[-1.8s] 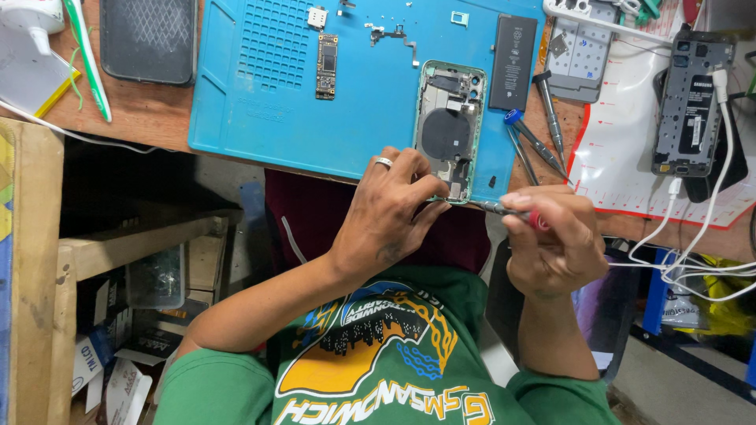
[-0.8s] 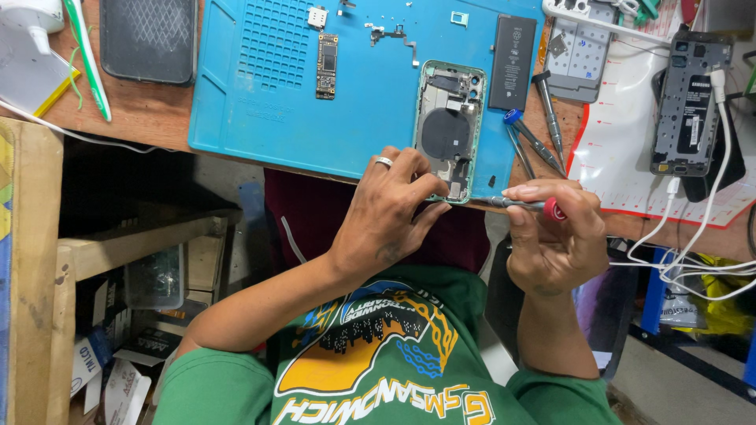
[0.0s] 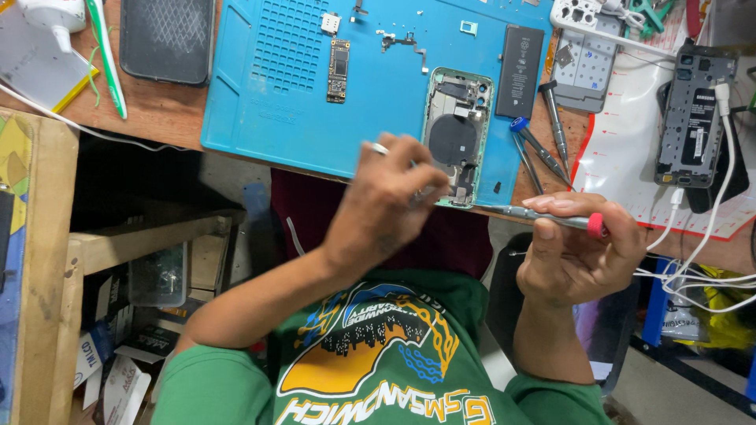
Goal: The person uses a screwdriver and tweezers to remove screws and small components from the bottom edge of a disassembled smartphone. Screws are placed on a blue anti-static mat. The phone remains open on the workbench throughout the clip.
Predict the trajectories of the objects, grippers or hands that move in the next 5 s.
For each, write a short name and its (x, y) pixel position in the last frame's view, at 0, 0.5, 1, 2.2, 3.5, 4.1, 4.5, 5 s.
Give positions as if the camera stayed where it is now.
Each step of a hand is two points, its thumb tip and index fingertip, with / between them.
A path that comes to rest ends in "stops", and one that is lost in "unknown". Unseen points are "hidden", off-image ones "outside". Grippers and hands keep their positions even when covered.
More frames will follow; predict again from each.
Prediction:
precision screwdriver with red cap: (541, 216) (553, 217) (558, 217) (496, 206) (478, 208) (484, 209) (481, 213) (482, 205)
left hand: (439, 186)/(436, 180) (245, 43)/(243, 38) (237, 46)/(242, 35) (428, 209)/(423, 183) stops
right hand: (545, 219)/(607, 203) (559, 218)/(625, 203) (565, 220)/(629, 204) (494, 210)/(538, 190) (481, 213)/(508, 199) (467, 212)/(510, 197) (469, 218)/(508, 202) (482, 217)/(518, 193)

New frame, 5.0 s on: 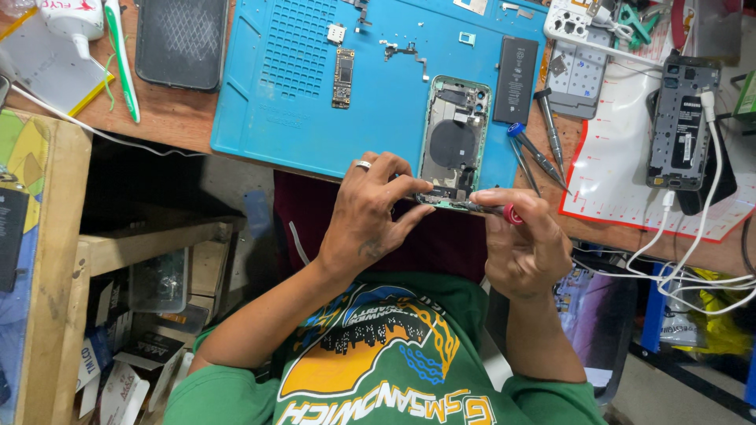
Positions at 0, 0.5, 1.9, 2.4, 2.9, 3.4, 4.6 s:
precision screwdriver with red cap: (484, 209) (489, 211) (524, 212) (529, 214) (532, 214) (530, 214) (486, 209)
left hand: (429, 210)/(424, 190) (428, 211)/(423, 189) (454, 208)/(451, 199) (280, 72)/(274, 71) (247, 68)/(244, 63) (239, 58)/(248, 56) (437, 216)/(433, 192)
right hand: (483, 220)/(519, 197) (477, 219)/(519, 199) (515, 217)/(584, 196) (521, 219)/(586, 201) (521, 219)/(589, 199) (520, 218)/(587, 197) (476, 214)/(516, 191)

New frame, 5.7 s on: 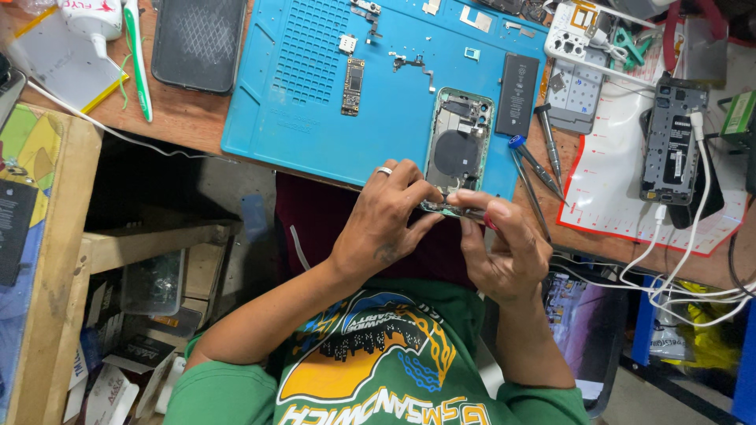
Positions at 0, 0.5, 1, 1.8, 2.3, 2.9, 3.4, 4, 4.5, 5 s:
precision screwdriver with red cap: (465, 213) (468, 221) (465, 221) (470, 221) (480, 216) (476, 211) (477, 211) (480, 211) stops
right hand: (460, 220)/(490, 201) (456, 233)/(486, 222) (459, 235)/(486, 224) (464, 229)/(495, 216) (477, 223)/(510, 202) (468, 218)/(512, 202) (474, 216)/(504, 196) (474, 215)/(514, 197) (486, 214)/(519, 189) (479, 216)/(512, 197)

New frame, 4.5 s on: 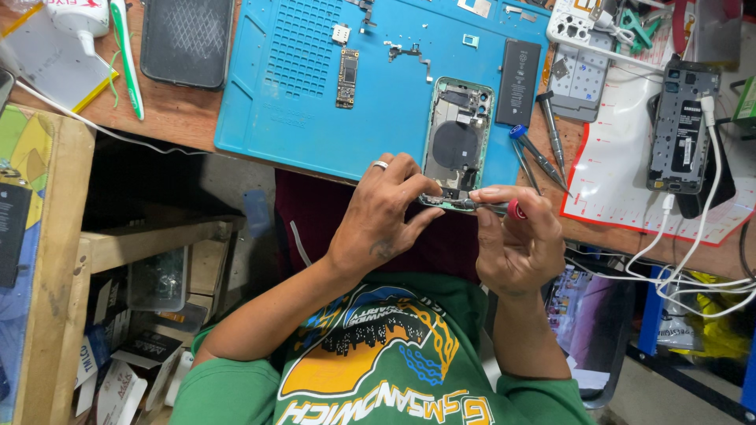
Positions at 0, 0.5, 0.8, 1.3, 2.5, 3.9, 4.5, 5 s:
precision screwdriver with red cap: (484, 207) (481, 207) (478, 206) (476, 202) (471, 194) stops
right hand: (484, 208)/(517, 183) (477, 211)/(509, 191) (476, 208)/(509, 188) (472, 207)/(504, 186) (468, 201)/(508, 181) (468, 197)/(489, 174) (461, 205)/(489, 185) (467, 207)/(498, 177)

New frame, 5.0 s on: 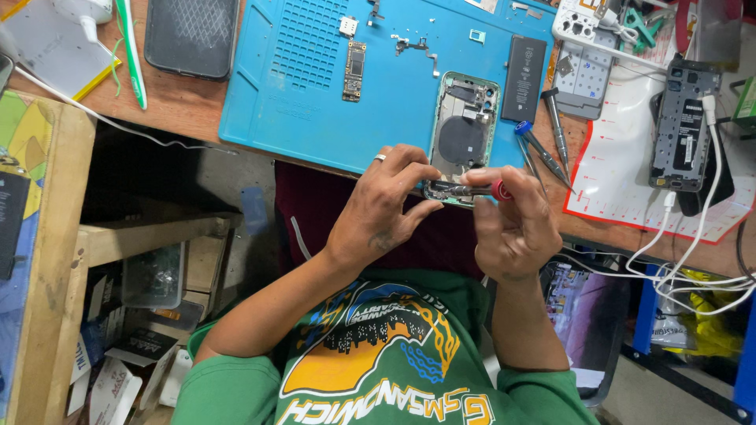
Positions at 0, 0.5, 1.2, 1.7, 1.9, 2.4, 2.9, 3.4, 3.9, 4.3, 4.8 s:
precision screwdriver with red cap: (475, 190) (485, 191) (495, 196) (525, 201) (525, 201) (521, 200) (525, 199) (498, 192) (483, 192) (478, 191) (468, 180)
left hand: (438, 209)/(435, 175) (439, 209)/(436, 175) (440, 194)/(435, 184) (279, 46)/(273, 41) (253, 33)/(247, 30) (259, 64)/(250, 61) (249, 53)/(253, 47) (414, 199)/(409, 162) (435, 209)/(429, 172) stops
right hand: (474, 203)/(507, 173) (485, 197)/(527, 168) (502, 200)/(551, 180) (528, 207)/(586, 187) (528, 206)/(586, 186) (526, 206)/(581, 187) (530, 203)/(585, 185) (500, 197)/(547, 180) (478, 198)/(515, 178) (471, 194)/(506, 173) (463, 193)/(486, 168)

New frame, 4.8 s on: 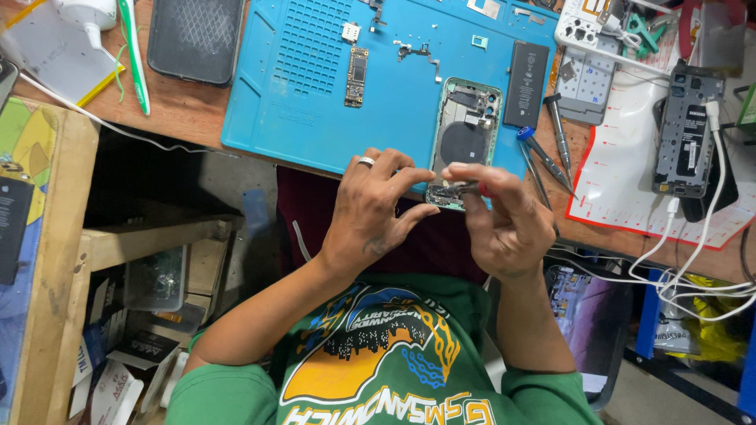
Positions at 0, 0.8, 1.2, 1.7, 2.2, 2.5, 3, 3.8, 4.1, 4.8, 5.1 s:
precision screwdriver with red cap: (467, 188) (465, 195) (473, 190) (488, 191) (493, 196) (511, 198) (515, 201) (516, 202) (513, 202) (545, 200) (540, 205)
left hand: (435, 211)/(429, 177) (436, 213)/(430, 178) (436, 213)/(431, 177) (437, 212)/(431, 180) (430, 197)/(426, 188) (314, 92)/(310, 86) (250, 72)/(245, 69) (238, 70)/(242, 65) (245, 80)/(250, 77) (399, 172)/(400, 164) (446, 217)/(454, 199)
right hand: (462, 200)/(484, 175) (462, 200)/(488, 179) (464, 196)/(495, 172) (484, 197)/(527, 171) (498, 202)/(554, 177) (512, 205)/(574, 182) (516, 206)/(577, 183) (517, 207)/(576, 183) (515, 206)/(572, 187) (547, 206)/(612, 190) (542, 207)/(601, 192)

